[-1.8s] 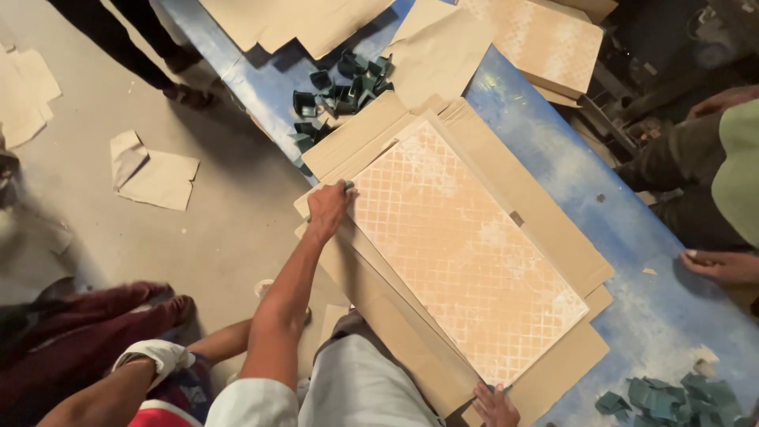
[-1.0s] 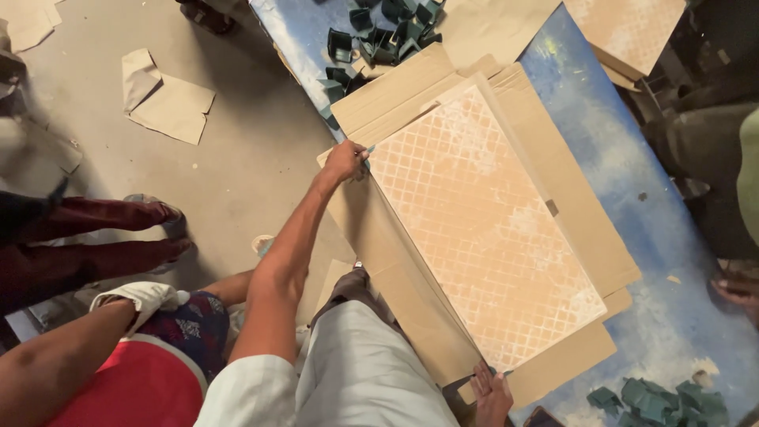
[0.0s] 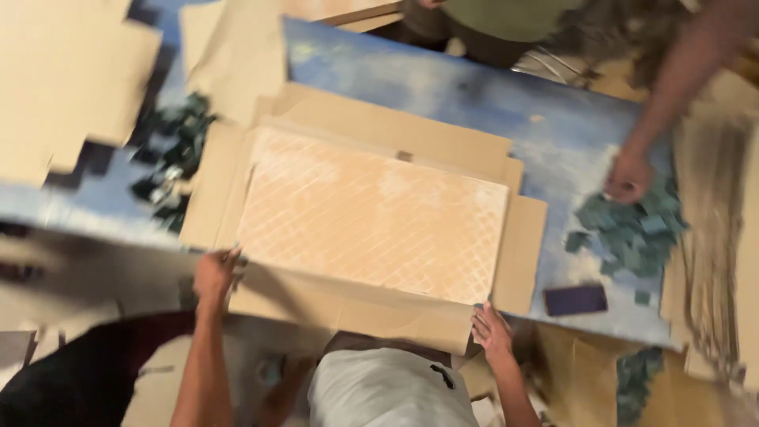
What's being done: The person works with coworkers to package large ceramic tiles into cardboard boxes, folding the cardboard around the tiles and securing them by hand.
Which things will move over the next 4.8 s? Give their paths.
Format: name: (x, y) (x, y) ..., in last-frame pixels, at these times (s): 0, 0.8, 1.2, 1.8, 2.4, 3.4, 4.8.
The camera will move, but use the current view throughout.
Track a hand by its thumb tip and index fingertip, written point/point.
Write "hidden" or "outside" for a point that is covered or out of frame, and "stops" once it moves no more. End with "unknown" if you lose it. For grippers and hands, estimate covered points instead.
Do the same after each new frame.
yellow and tan cardboard box: (365, 219) (365, 219) (365, 219) (365, 219) (365, 219) (346, 218) (353, 225)
green plastic corner protector: (238, 260) (217, 256) (215, 261) (231, 248) (227, 244) (225, 242) (231, 253)
green plastic corner protector: (482, 306) (464, 312) (462, 309) (473, 291) (477, 282) (473, 285) (476, 292)
left hand: (237, 253)/(237, 259) (223, 258)/(214, 261) (219, 262)/(208, 265) (231, 243)/(228, 250) (226, 238)/(227, 247) (224, 239)/(224, 247) (228, 254)/(221, 234)
right hand: (487, 307)/(484, 305) (471, 313)/(474, 311) (466, 310)/(479, 315) (477, 292)/(481, 298) (478, 281)/(485, 293) (477, 285)/(482, 291) (474, 290)/(480, 279)

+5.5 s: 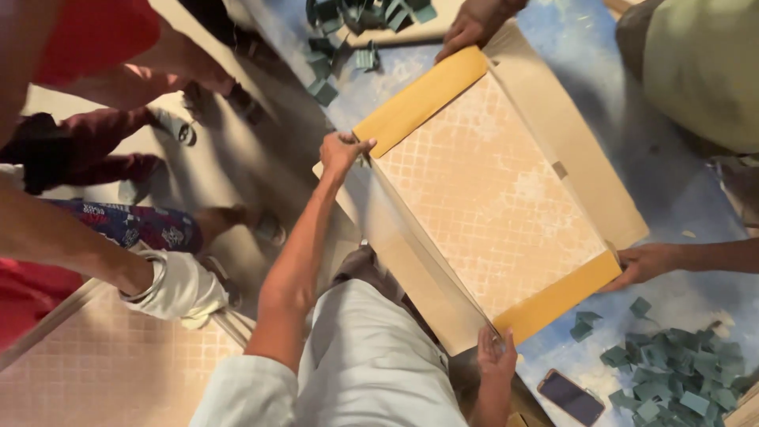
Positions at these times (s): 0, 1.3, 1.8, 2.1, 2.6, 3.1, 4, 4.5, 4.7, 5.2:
patterned ceramic tile stack: (489, 196) (467, 213) (444, 180) (429, 155) (623, 70) stops
yellow and tan cardboard box: (484, 199) (506, 231) (481, 202) (463, 185) (578, 97) stops
yellow and tan cardboard box: hidden outside outside outside outside outside (447, 196) (448, 190) (444, 190) (441, 156)
left hand: (373, 143)/(362, 146) (438, 297)/(468, 295) (445, 280)/(467, 271) (436, 270)/(462, 247) (564, 372)/(573, 342) outside/(736, 406) (370, 246)/(375, 248) (380, 250)/(356, 232) (410, 239)/(378, 231) (393, 226)/(385, 219)
right hand: (505, 330)/(504, 329) (530, 375)/(516, 357) outside outside outside outside (442, 304)/(448, 285) (457, 273)/(467, 248) (457, 276)/(466, 246) (449, 279)/(462, 243)

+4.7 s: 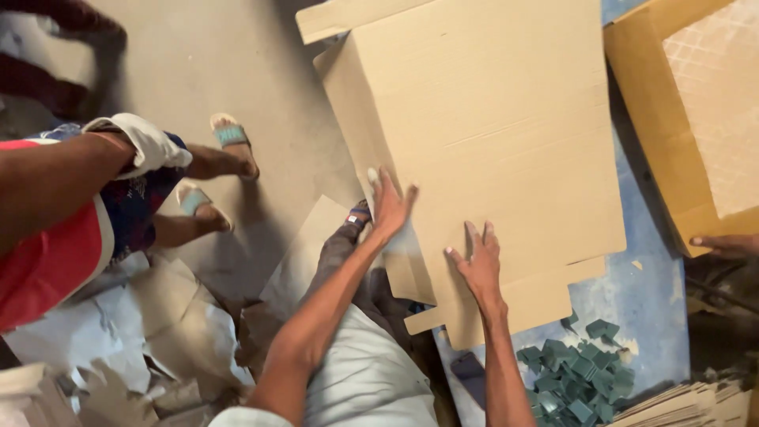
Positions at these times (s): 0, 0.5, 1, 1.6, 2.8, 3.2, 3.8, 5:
yellow and tan cardboard box: (474, 154) (450, 83) (463, 84) (477, 174) (523, 138) stops
left hand: (411, 190)/(379, 167) (398, 168)/(390, 154) (430, 187)/(385, 161) outside/(526, 409) (657, 425)/(660, 413) (404, 280)/(396, 272) (413, 255)/(401, 233) (500, 282)/(502, 254)
right hand: (449, 252)/(470, 224) (444, 256)/(471, 222) (428, 371)/(430, 366) (418, 401)/(418, 392) (530, 381)/(545, 397) (538, 357)/(548, 358) (503, 334)/(506, 328) (560, 357)/(563, 361)

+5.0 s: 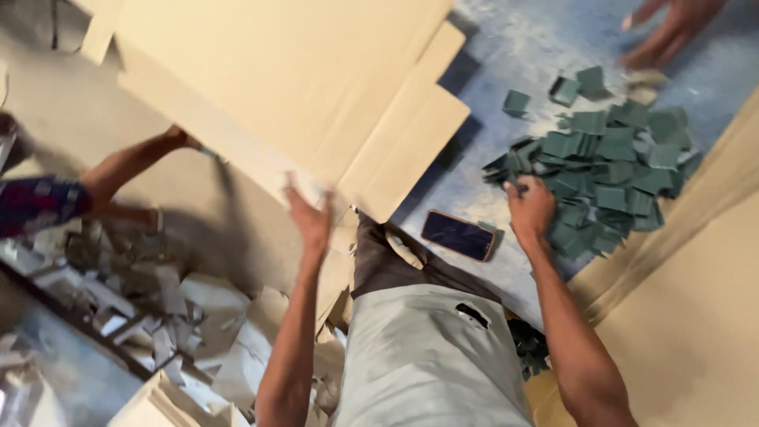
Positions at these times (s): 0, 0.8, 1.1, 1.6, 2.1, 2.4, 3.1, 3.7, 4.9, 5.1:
green plastic corner protector: (516, 186) (330, 226) (288, 235) (249, 207) (254, 209) (272, 229) (216, 205) (39, 99) (77, 85) (167, 169)
green plastic corner protector: hidden (417, 182) (409, 168) (380, 194) (366, 184) (341, 178) (248, 119) (317, 134) (316, 144) (324, 141)
beige packing paper sheet: hidden hidden hidden hidden hidden hidden outside outside outside (72, 137)
left hand: (330, 193)/(287, 176) (317, 225)/(318, 218) (279, 236)/(293, 235) (238, 208)/(239, 202) (246, 209)/(258, 214) (267, 236)/(273, 221) (217, 209)/(219, 196) (35, 96)/(55, 103) (68, 86)/(74, 88) (160, 167)/(158, 155)
right hand: (505, 186)/(519, 186) (420, 187)/(423, 190) (413, 174)/(414, 177) (383, 190)/(386, 193) (362, 185)/(368, 179) (340, 175)/(343, 179) (246, 117)/(255, 127) (310, 135)/(324, 136) (304, 139)/(320, 143) (316, 139)/(330, 141)

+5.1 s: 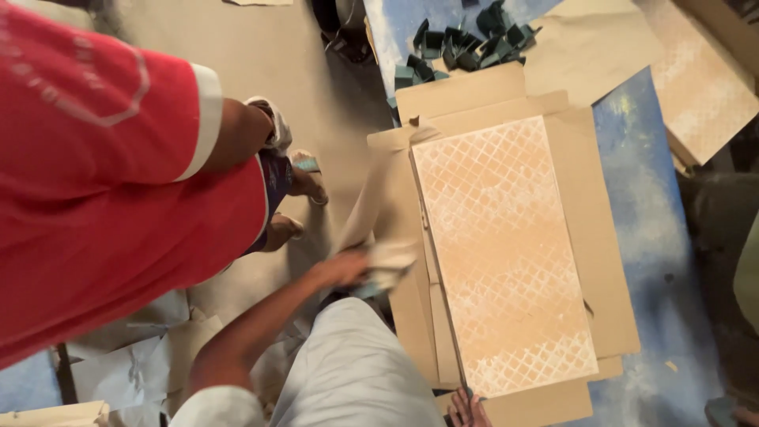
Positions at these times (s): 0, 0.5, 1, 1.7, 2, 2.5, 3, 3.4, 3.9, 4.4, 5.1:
yellow and tan cardboard box: (500, 255) (500, 255) (500, 255) (500, 255) (500, 255) (500, 255) (500, 255) (505, 291) (509, 286) (506, 259) (499, 263)
green plastic corner protector: (368, 288) (293, 305) (410, 156) (393, 168) (397, 163) (402, 163) (409, 180) (416, 176) hidden hidden hidden
green plastic corner protector: (472, 395) (468, 404) (458, 403) (439, 410) (441, 412) (446, 411) (446, 424) (457, 418) hidden hidden hidden
left hand: (366, 280)/(372, 268) (297, 295)/(289, 292) (406, 159)/(398, 161) (404, 162)/(389, 168) (412, 162)/(392, 165) (416, 155)/(401, 170) (410, 176)/(402, 185) (412, 175)/(414, 144) (426, 202)/(437, 171) (428, 173)/(409, 165) (418, 165)/(405, 157)
right hand: (476, 396)/(467, 389) (476, 395)/(466, 389) (468, 402)/(457, 392) (446, 413)/(439, 407) (450, 413)/(443, 408) (451, 413)/(446, 407) outside/(446, 423) (455, 425)/outside (469, 405)/(488, 408) (468, 397)/(456, 390) (449, 409)/(439, 401)

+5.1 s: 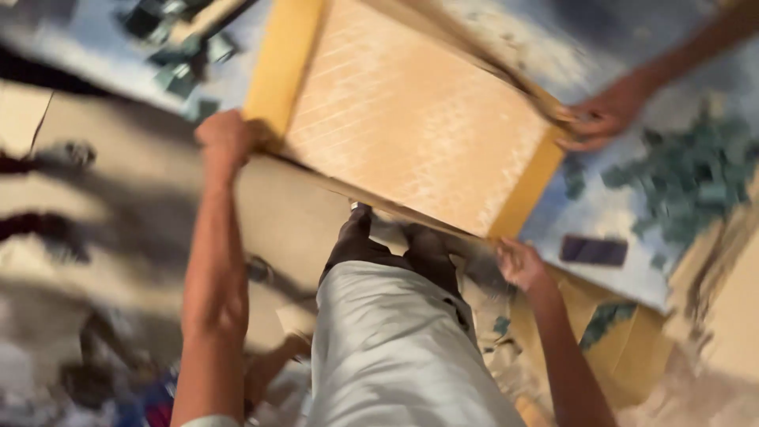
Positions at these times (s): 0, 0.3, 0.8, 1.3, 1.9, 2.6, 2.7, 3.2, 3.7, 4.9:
yellow and tan cardboard box: (409, 119) (398, 139) (343, 138) (324, 98) (329, 105) outside stops
patterned ceramic tile stack: (409, 116) (421, 135) (389, 144) (355, 100) (341, 107) outside stops
yellow and tan cardboard box: outside outside outside outside outside outside outside (736, 336) (518, 238) (286, 136)
left hand: (258, 128)/(242, 134) (252, 129)/(253, 133) (335, 174)/(305, 151) (406, 201)/(371, 167) (388, 202)/(357, 171) (712, 319)/(730, 274) outside outside (374, 189)/(390, 174) (315, 211)/(319, 203)
right hand: (507, 240)/(497, 241) (508, 260)/(495, 255) (501, 245)/(477, 245) (620, 275)/(645, 283) (651, 294)/(653, 293) (670, 317)/(651, 312) unknown

